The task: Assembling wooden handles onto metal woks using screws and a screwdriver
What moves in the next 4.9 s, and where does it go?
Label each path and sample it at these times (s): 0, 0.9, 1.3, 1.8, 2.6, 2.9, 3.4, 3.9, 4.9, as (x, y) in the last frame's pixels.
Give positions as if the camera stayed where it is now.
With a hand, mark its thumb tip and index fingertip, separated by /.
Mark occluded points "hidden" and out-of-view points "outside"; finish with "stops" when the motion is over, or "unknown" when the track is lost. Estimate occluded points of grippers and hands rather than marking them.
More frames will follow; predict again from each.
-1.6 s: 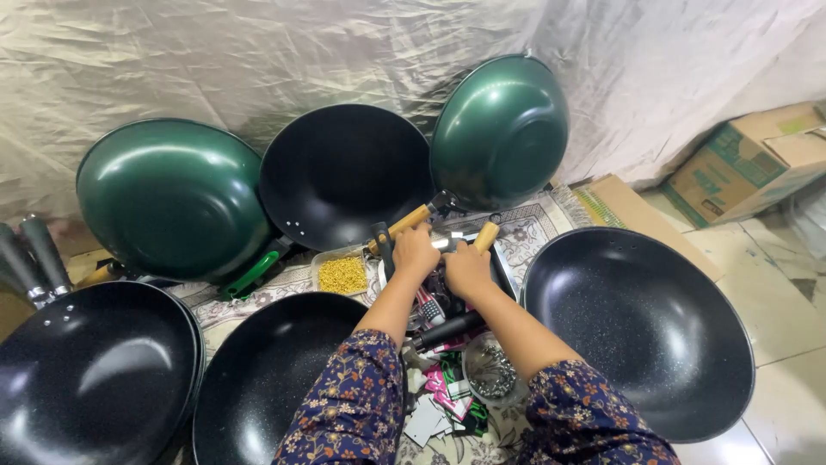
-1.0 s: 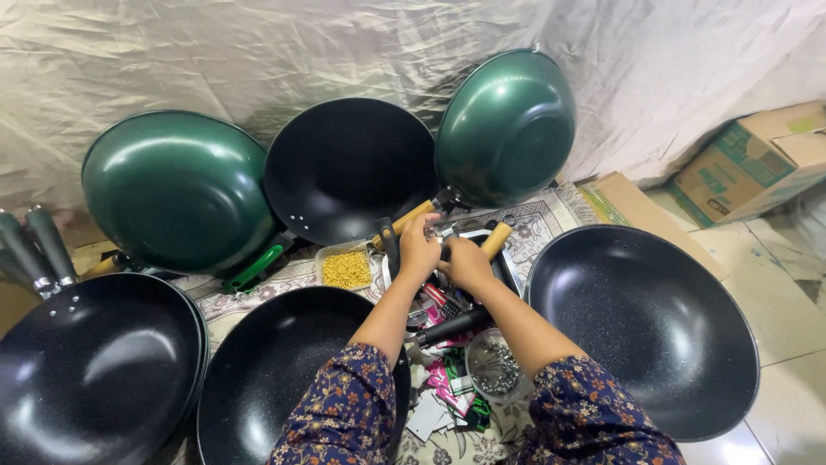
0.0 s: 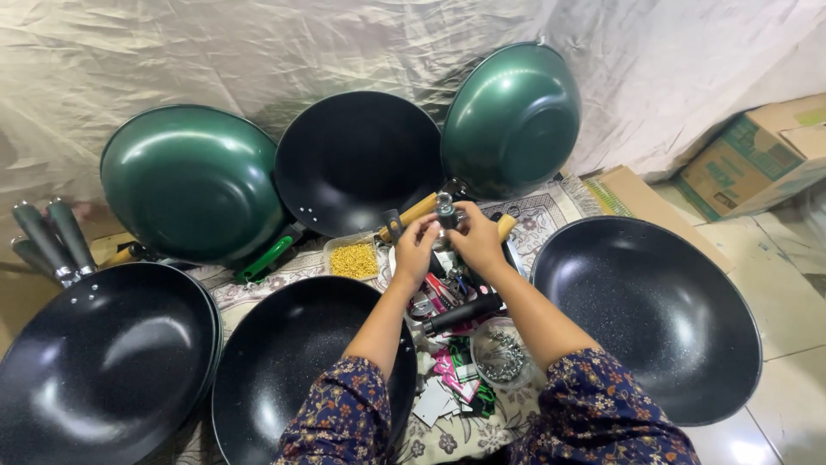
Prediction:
dark green handle with metal collar: (447, 216) (460, 232) (454, 228) (456, 234) (458, 238) (458, 238) (458, 239) (451, 242) (458, 263)
left hand: (438, 224)/(437, 215) (468, 267)/(454, 264) (470, 263)/(454, 267) (460, 272)/(443, 278) (454, 268)/(447, 271) (446, 274)/(442, 267) (450, 267)/(442, 251) (459, 271)/(445, 251) (407, 260)/(404, 241)
right hand: (448, 233)/(451, 209) (458, 253)/(462, 230) (456, 245)/(458, 232) (463, 255)/(462, 240) (455, 264)/(459, 238) (450, 264)/(452, 242) (459, 261)/(469, 246) (453, 265)/(463, 251) (461, 268)/(463, 241)

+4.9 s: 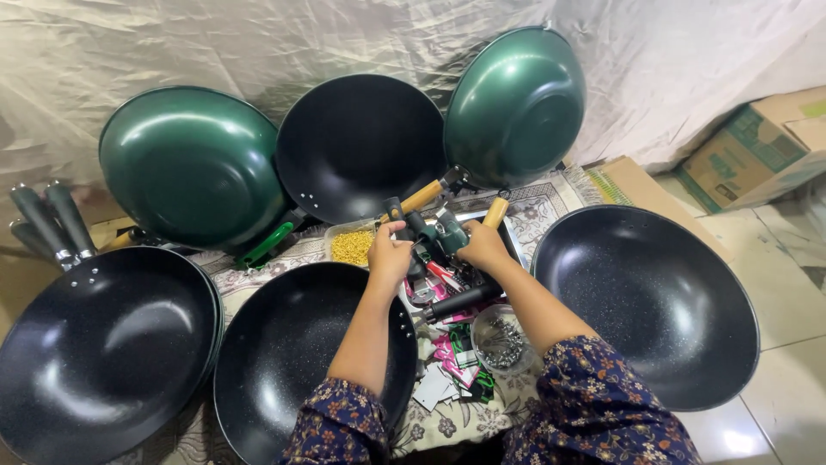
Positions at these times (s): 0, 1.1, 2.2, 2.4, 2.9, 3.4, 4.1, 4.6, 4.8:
dark green end cap with long screw: (453, 242) (463, 252) (427, 243) (441, 252) (462, 259) (488, 250) (536, 235) (553, 239) (557, 240)
left hand: (408, 247)/(405, 228) (436, 270)/(437, 253) (401, 232)/(396, 231) (420, 238)/(416, 229) (442, 249)/(441, 238) (470, 257)/(467, 241) (473, 310)/(461, 285) (475, 311)/(461, 300) (463, 317)/(457, 299)
right hand: (462, 256)/(464, 229) (491, 220)/(481, 225) (478, 259)/(470, 231) (482, 248)/(469, 245) (483, 250)/(482, 247) (504, 235)/(499, 235) (556, 221)/(550, 222) (572, 225)/(566, 225) (578, 228)/(570, 228)

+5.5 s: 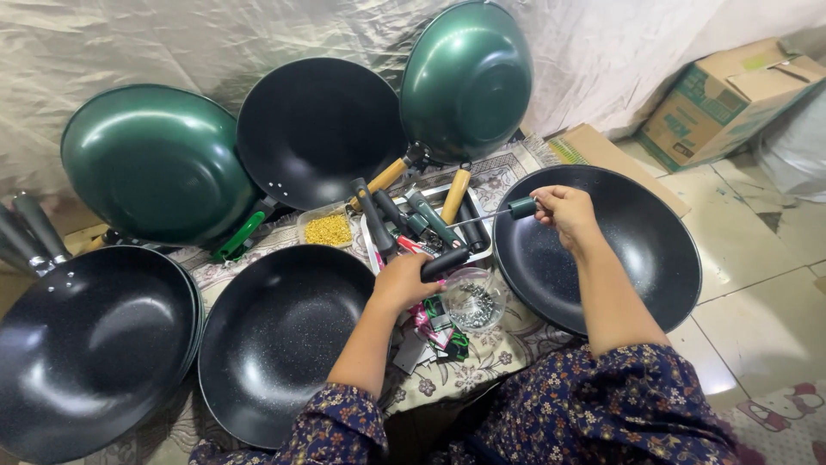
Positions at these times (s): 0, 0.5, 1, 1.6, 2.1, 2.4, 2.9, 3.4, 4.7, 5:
dark green end cap with long screw: (521, 208) (527, 207) (537, 208) (506, 213) (477, 231) (475, 230) (475, 230) (476, 229) (468, 229) (467, 231)
left hand: (442, 289)/(432, 262) (438, 282)/(423, 272) (441, 270)/(424, 263) (440, 268)/(425, 260) (437, 273)/(425, 260) (438, 274)/(427, 261) (437, 273)/(426, 260) (438, 274)/(426, 258) (439, 269)/(426, 259) (439, 265)/(428, 251)
right hand: (538, 191)/(534, 193) (543, 192)/(538, 193) (551, 192)/(546, 192) (523, 193)/(517, 196) (500, 203)/(494, 206) (498, 204)/(492, 207) (490, 206)/(490, 208) (483, 237)/(483, 214) (480, 240)/(467, 222) (479, 240)/(466, 223)

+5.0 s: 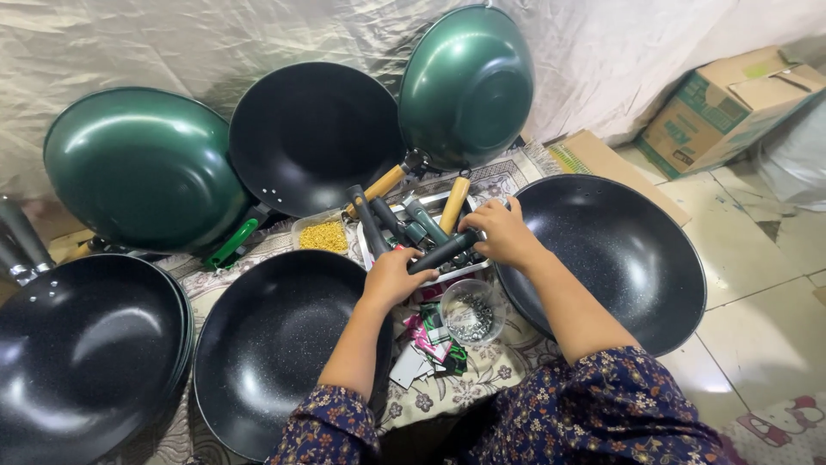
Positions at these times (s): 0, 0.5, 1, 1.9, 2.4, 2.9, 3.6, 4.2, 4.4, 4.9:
black wok handle: (434, 258) (433, 258) (435, 255) (440, 252) (442, 247) stops
left hand: (436, 274)/(424, 259) (416, 260)/(415, 257) (440, 259)/(433, 238) (467, 250)/(456, 236) (467, 246)/(454, 232) stops
right hand: (476, 248)/(463, 231) (470, 249)/(464, 227) (468, 245)/(466, 226) (484, 236)/(461, 213) (484, 214)/(485, 205) (484, 222)/(473, 208) (478, 217)/(478, 205) (484, 218)/(479, 207) (480, 213)/(479, 209) (475, 213)/(475, 203)

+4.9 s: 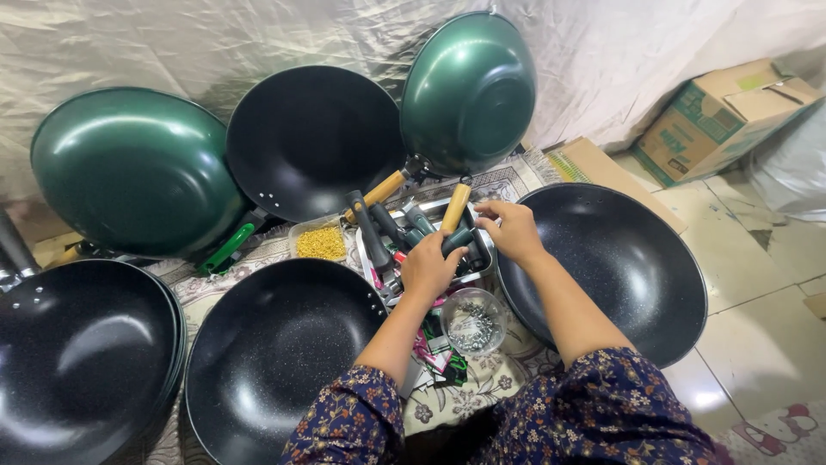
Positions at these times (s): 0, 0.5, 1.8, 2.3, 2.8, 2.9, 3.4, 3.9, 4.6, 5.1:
right hand: (474, 220)/(475, 210) (483, 226)/(478, 217) (481, 239)/(476, 217) (484, 227)/(479, 223) (475, 227)/(478, 223) (473, 227)/(477, 222) (475, 237)/(470, 220) (480, 237)/(472, 219) stops

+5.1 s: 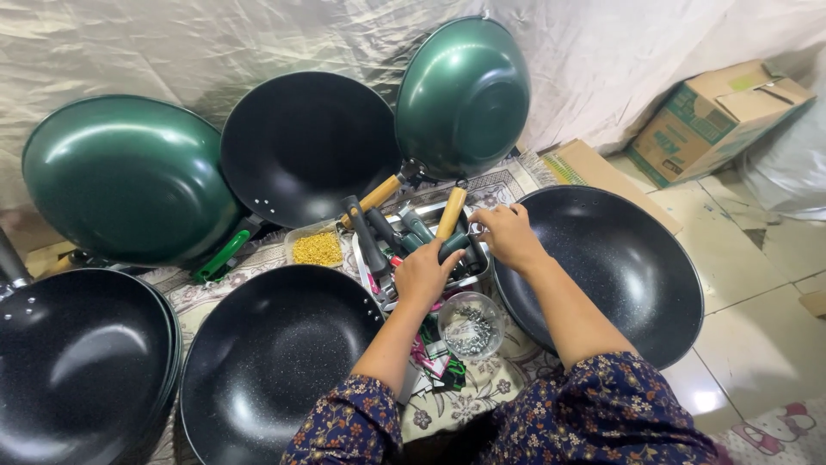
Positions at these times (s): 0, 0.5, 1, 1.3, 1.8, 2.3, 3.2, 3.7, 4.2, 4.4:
right hand: (481, 237)/(473, 223) (480, 234)/(474, 227) (472, 235)/(471, 230) (472, 235)/(470, 231) (475, 231)/(470, 227) (472, 230)/(469, 226) (477, 232)/(470, 220) (479, 231)/(477, 224) (475, 222)/(472, 218) (473, 222)/(471, 219)

